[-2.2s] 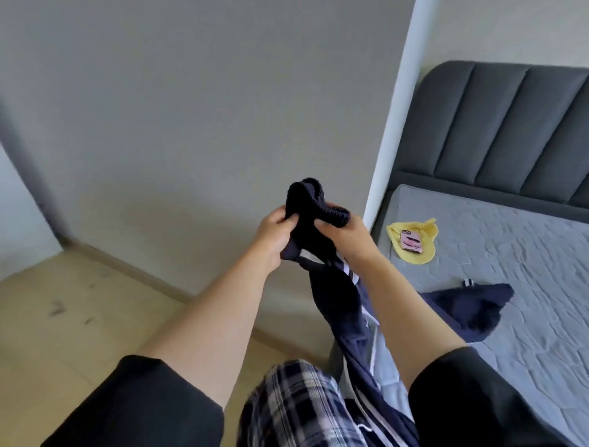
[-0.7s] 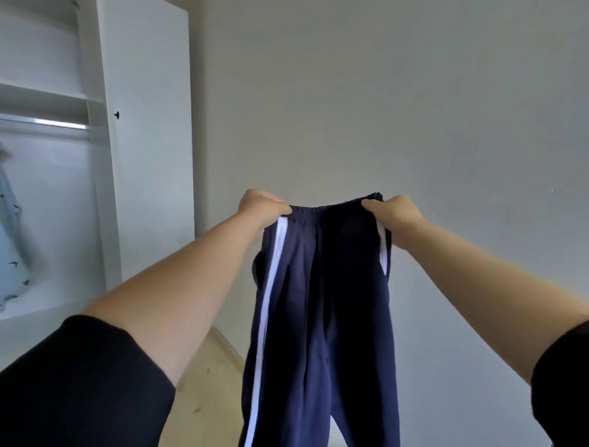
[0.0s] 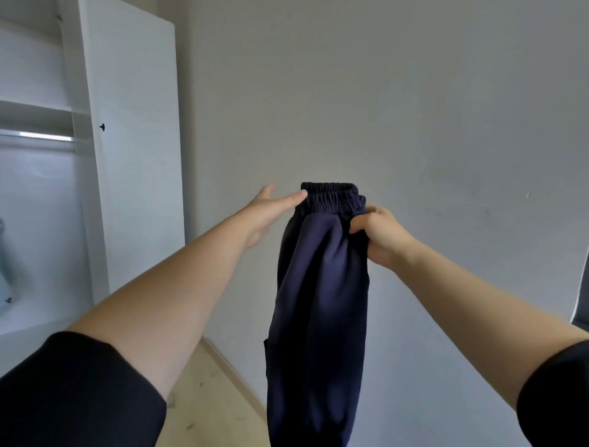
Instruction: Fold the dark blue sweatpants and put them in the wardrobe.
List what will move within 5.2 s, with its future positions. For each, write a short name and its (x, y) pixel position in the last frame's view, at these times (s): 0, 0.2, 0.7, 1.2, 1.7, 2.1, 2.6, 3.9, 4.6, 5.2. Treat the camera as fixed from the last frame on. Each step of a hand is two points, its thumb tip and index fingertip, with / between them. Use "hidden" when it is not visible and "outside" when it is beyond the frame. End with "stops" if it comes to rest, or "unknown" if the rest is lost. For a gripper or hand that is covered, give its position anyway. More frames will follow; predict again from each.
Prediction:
dark blue sweatpants with white stripes: (318, 323) (320, 321) (324, 322) (335, 331) (370, 336) (346, 344) (466, 237) outside outside outside
left hand: (307, 192)/(281, 187) (315, 206)/(314, 209) (318, 201)/(311, 204) (326, 230)/(334, 196) (335, 235)/(336, 218) (343, 229)/(342, 227) (494, 23)/(488, 48) outside outside outside
right hand: (352, 234)/(339, 215) (361, 232)/(340, 213) (353, 205)/(359, 208) (366, 210)/(373, 218) (385, 201)/(385, 214) (374, 228)/(372, 225) outside unknown

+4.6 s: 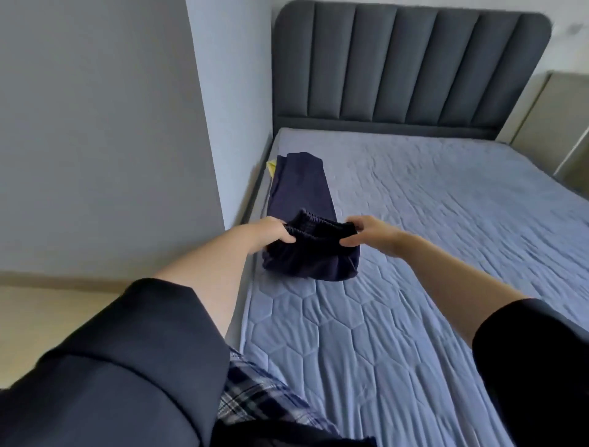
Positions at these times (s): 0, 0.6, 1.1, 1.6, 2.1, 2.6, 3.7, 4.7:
dark blue sweatpants with white stripes: (306, 217) (304, 245) (300, 236) (300, 236) (299, 243) (299, 252) (302, 244) (300, 255)
left hand: (292, 241)/(295, 235) (297, 277)/(300, 281) (290, 282)/(289, 266) (277, 314)/(298, 276) (265, 290)/(272, 290) (260, 235)/(269, 243) (270, 260)/(257, 253) (262, 244)/(274, 256)
right hand: (343, 243)/(346, 239) (331, 282)/(322, 284) (312, 262)/(315, 248) (306, 311)/(312, 281) (334, 287)/(327, 288) (328, 255)/(319, 254) (293, 303)/(288, 262) (320, 244)/(306, 250)

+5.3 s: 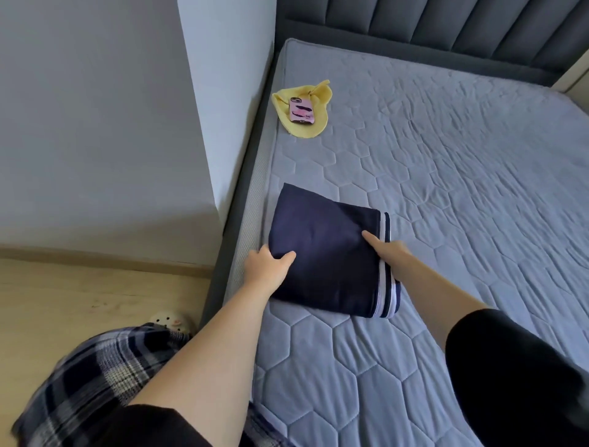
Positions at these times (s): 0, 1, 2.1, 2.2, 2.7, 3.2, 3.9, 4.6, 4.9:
dark blue sweatpants with white stripes: (331, 253) (125, 177) hidden hidden hidden hidden hidden hidden hidden
left hand: (290, 251)/(276, 251) outside unknown
right hand: (359, 234)/(381, 246) outside unknown

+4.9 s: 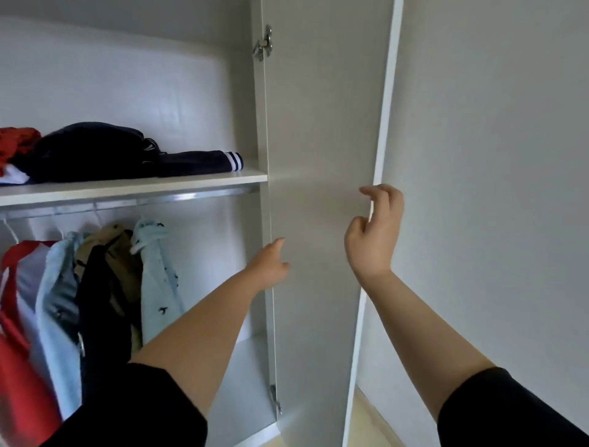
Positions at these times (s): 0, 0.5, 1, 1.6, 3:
white wardrobe door, right-hinged: (322, 217) (246, 269) (173, 225) (113, 262) (202, 219)
white wardrobe door, left-hinged: outside outside outside outside (16, 259)
left hand: (286, 262)/(283, 235) (269, 309)/(249, 284) (70, 301)/(75, 284) outside (102, 246)/(113, 257)
right hand: (367, 222)/(361, 189) (282, 218)/(257, 228) (143, 244)/(146, 252) outside (146, 249)/(147, 252)

